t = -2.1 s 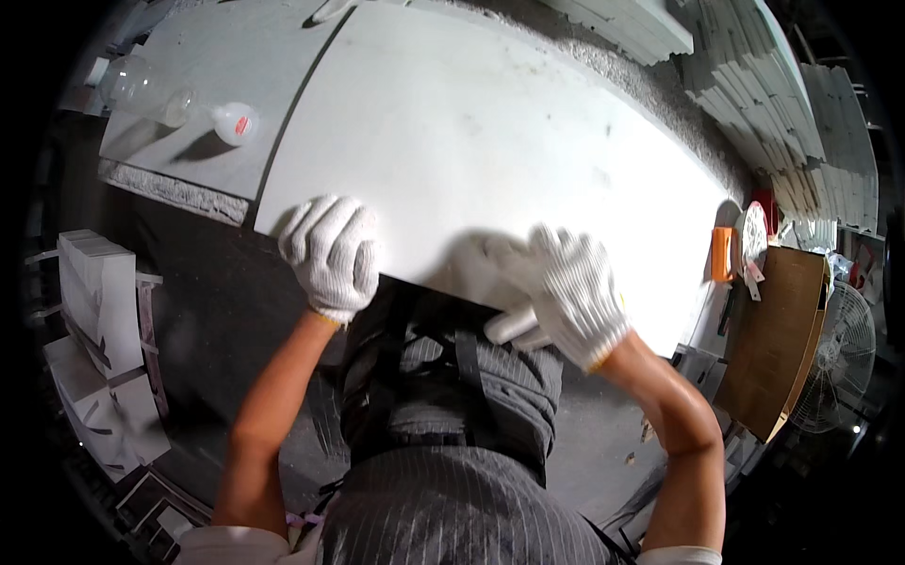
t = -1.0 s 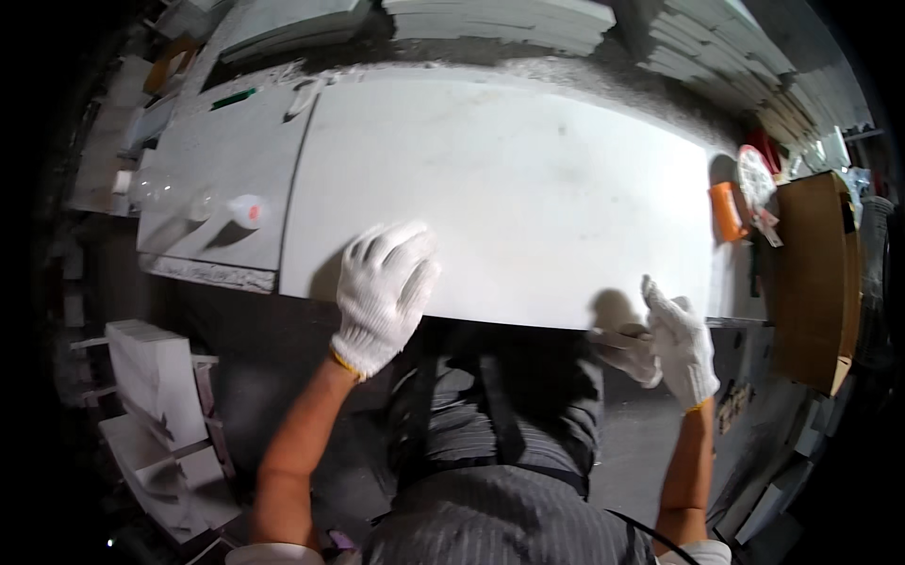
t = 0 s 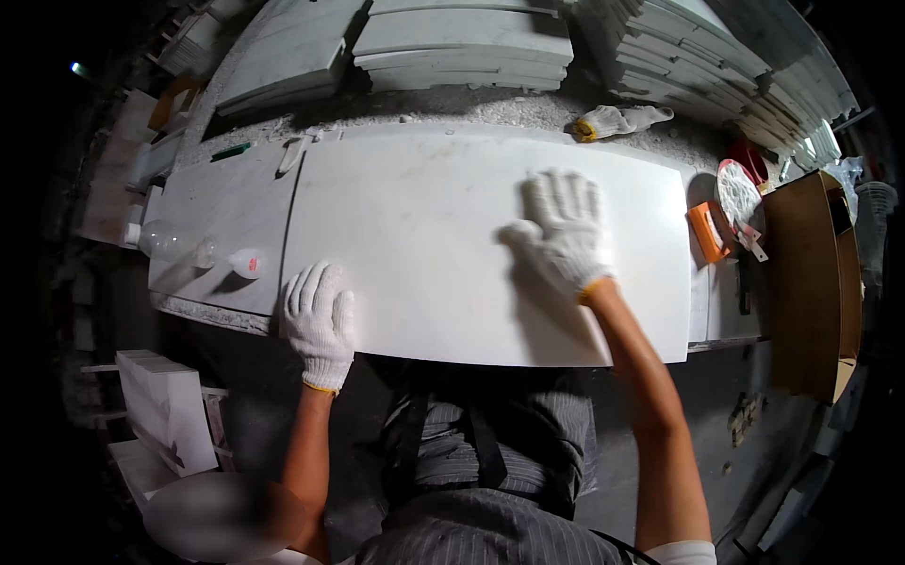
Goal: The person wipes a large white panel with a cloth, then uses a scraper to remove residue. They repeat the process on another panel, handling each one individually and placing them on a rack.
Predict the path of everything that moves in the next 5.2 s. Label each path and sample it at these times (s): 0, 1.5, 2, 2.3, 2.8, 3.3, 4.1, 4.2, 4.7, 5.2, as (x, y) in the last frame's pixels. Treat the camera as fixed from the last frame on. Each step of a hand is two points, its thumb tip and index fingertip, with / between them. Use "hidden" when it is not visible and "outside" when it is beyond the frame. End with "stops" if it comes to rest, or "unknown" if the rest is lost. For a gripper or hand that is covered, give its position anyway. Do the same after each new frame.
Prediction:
large white marble panel: (488, 240) (441, 232) (504, 245) (509, 239) (504, 246) (502, 246) (474, 240) (481, 239) (478, 240) (480, 228)
left hand: (343, 292)/(333, 266) (346, 311)/(341, 294) (335, 309)/(332, 291) (327, 306)/(325, 290) (329, 294)/(326, 281) (311, 310)/(297, 289) (288, 334)/(281, 333) (287, 326)/(275, 324) (290, 315)/(289, 322) (344, 338)/(309, 305)
right hand: (515, 223)/(540, 173) (418, 181)/(428, 143) (471, 331)/(489, 286) (651, 318)/(676, 288) (614, 396)/(630, 369) (676, 389)/(664, 378) (652, 367)/(638, 363) (647, 365)/(633, 364) (670, 345)/(651, 342) (677, 341)/(655, 342)

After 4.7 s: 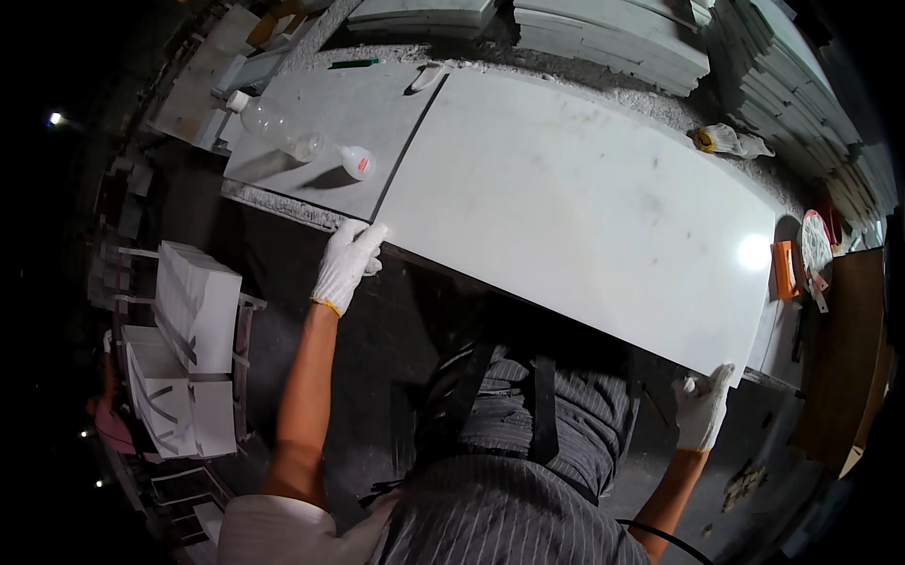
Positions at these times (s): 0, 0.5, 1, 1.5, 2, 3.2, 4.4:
large white marble panel: (587, 212) (585, 204) (584, 202) (581, 202) (585, 200) (563, 272) (564, 267)
left hand: (382, 229)/(376, 238) (436, 264)/(411, 221) (378, 261)/(370, 250) (385, 229)/(382, 236) (384, 227)/(379, 242) (411, 296)/(387, 244) (334, 277)/(337, 278)
right hand: (727, 368)/(709, 362) (735, 365)/(714, 362) (735, 365)/(716, 361) (733, 363)/(718, 357) (730, 365)/(714, 361) (719, 420)/(699, 417) (718, 442)/(712, 441)

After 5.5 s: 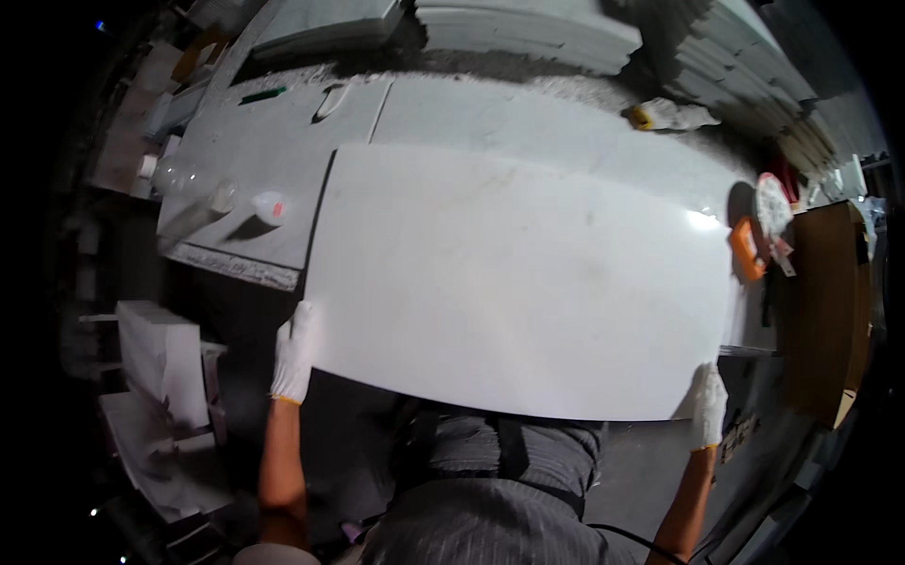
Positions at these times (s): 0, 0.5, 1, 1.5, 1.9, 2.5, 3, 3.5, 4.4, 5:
large white marble panel: (520, 280) (524, 315) (516, 311) (520, 301) (518, 297) (515, 295) (509, 300) (517, 300) (502, 291) (508, 296)
left hand: (298, 303)/(311, 329) (290, 331)/(305, 349) (296, 330)/(307, 340) (535, 319)/(575, 310) (482, 307)/(480, 251) (279, 338)/(259, 329) (299, 321)/(290, 308) (298, 321)/(293, 312) (303, 322)/(299, 314) (301, 320)/(301, 312)
right hand: (711, 367)/(697, 372) (702, 392)/(684, 399) (689, 391)/(677, 386) (690, 386)/(679, 380) (692, 386)/(681, 379) (693, 385)/(691, 377) (590, 320)/(631, 275) (368, 346)/(341, 305) (720, 330)/(742, 313) (706, 380)/(706, 374)

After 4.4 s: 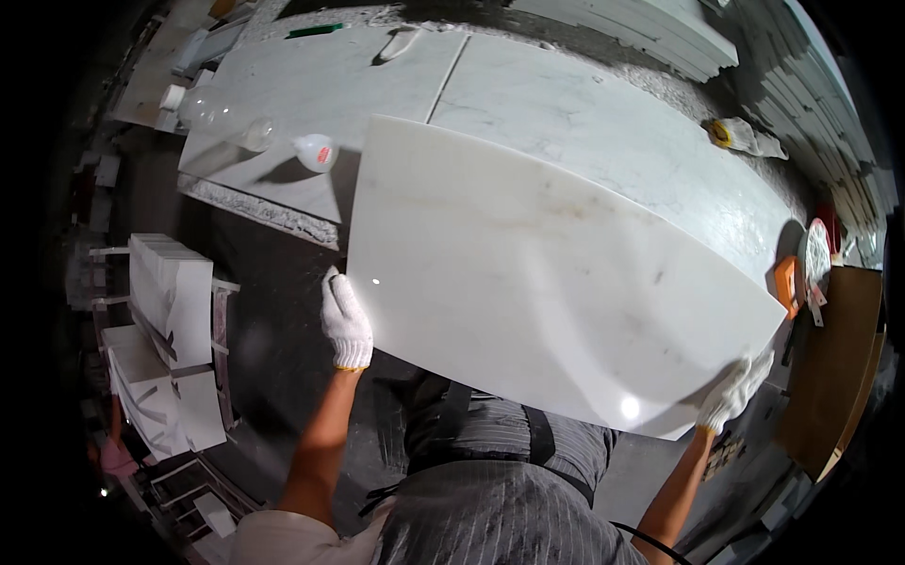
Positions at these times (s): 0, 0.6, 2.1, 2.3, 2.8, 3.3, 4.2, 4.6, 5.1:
large white marble panel: (559, 280) (558, 283) (571, 305) (570, 294) (555, 287) (531, 299) (413, 234) (244, 257) (195, 352)
left hand: (337, 277)/(331, 266) (335, 274)/(334, 264) (338, 233)/(361, 241) (344, 231)/(364, 251) (332, 254)/(355, 253) (285, 292)/(314, 284) (253, 369)/(275, 350) (236, 389)/(244, 368) (283, 481)/(290, 465)
right hand: (745, 363)/(768, 352) (717, 405)/(717, 397) (719, 375)/(717, 367) (726, 374)/(717, 364) (732, 378)/(725, 367) (755, 368)/(753, 347) (718, 133)/(696, 158) (190, 123)/(251, 119) (114, 242)/(132, 241)

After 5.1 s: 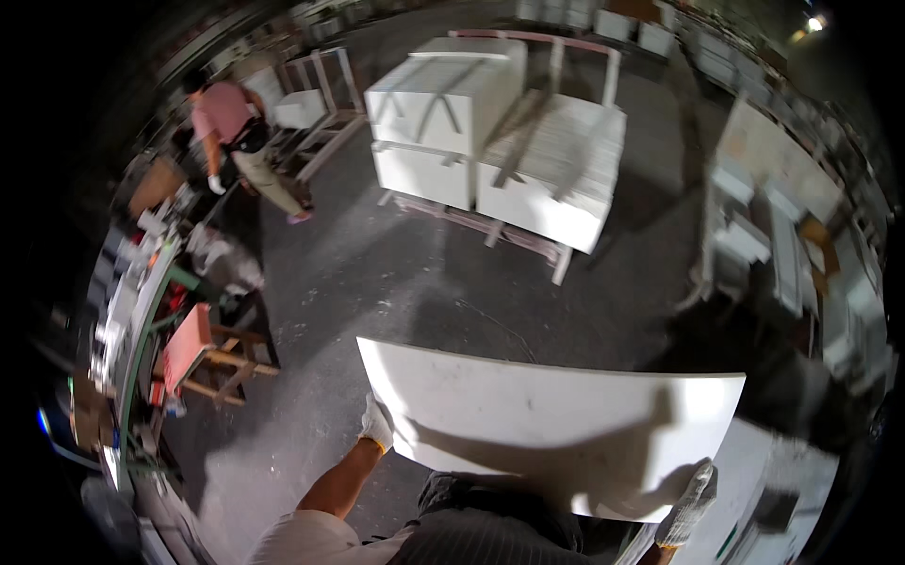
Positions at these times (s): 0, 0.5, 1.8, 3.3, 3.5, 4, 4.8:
large white marble panel: (544, 431) (513, 342) (335, 208) (304, 107) (311, 99) (338, 78) (384, 59)
left hand: (359, 393)/(375, 392) (343, 409)/(358, 393) (255, 296)/(266, 285) (245, 165)/(256, 166) (252, 156)/(262, 158) (293, 108)/(301, 108) (360, 53)/(363, 62)
right hand: (704, 463)/(689, 469) (673, 287)/(661, 297) (403, 146)/(412, 154) (333, 79)/(340, 87) (338, 70)/(345, 76) (361, 61)/(366, 67) (397, 58)/(396, 66)

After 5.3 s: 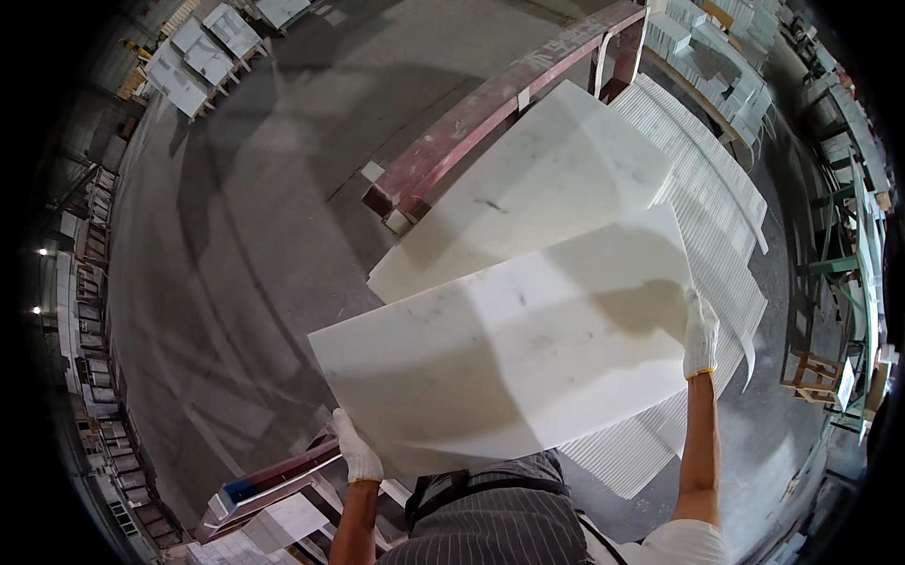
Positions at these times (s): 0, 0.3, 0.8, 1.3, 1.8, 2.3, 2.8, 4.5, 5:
large white marble panel: (516, 350) (520, 337) (542, 279) (541, 229) (538, 224) (535, 225) (522, 239) hidden hidden
left hand: (336, 411)/(355, 400) (338, 401)/(357, 392) (398, 389)/(408, 382) (437, 370)/(435, 363) (438, 371)/(438, 365) (447, 361)/(454, 359) (357, 343)/(366, 354) outside outside
right hand: (694, 289)/(681, 307) (685, 280)/(675, 302) (668, 178)/(673, 203) (626, 122)/(641, 140) (618, 117)/(631, 132) (632, 100)/(637, 81) (599, 249)/(603, 231) outside outside

